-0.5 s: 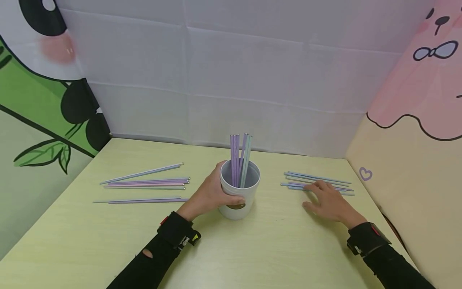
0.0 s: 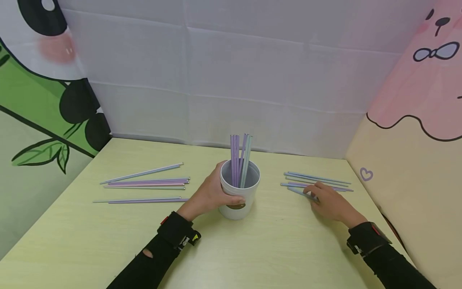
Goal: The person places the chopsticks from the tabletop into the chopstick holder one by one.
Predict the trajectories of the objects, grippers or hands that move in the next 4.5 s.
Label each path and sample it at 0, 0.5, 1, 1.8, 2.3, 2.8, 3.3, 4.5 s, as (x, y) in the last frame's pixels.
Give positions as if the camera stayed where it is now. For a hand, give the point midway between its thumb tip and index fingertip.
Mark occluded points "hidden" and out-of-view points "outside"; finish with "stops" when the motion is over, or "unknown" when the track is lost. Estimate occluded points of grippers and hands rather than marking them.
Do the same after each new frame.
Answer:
light blue chopstick: (316, 200) (315, 190) (288, 137) (262, 135) (255, 151) (249, 161) stops
right hand: (301, 197) (299, 186) (283, 132) (258, 131) (252, 146) (253, 149) (274, 149) (295, 186)

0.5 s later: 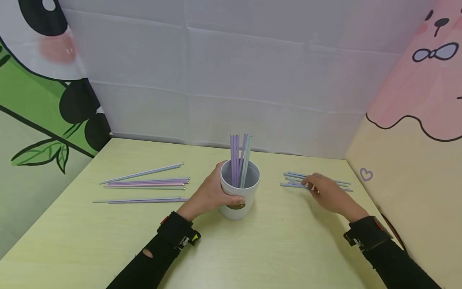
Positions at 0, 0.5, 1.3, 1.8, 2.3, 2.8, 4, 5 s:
light blue chopstick: (315, 190) (288, 137) (262, 135) (255, 151) (249, 161) stops
right hand: (299, 186) (283, 131) (258, 131) (252, 145) (253, 149) (274, 149) (295, 186) (296, 193)

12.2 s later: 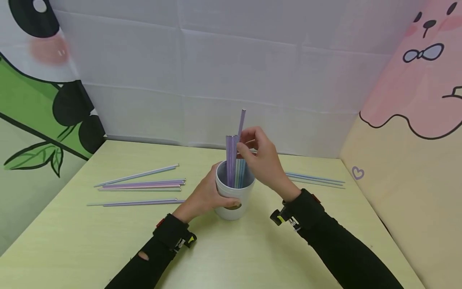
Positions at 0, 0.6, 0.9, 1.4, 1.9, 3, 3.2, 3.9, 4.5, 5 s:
pale green chopstick: (313, 183) (313, 183) (313, 183) (313, 183) (313, 183) (315, 192) (313, 196) (297, 166) (279, 125) (257, 143)

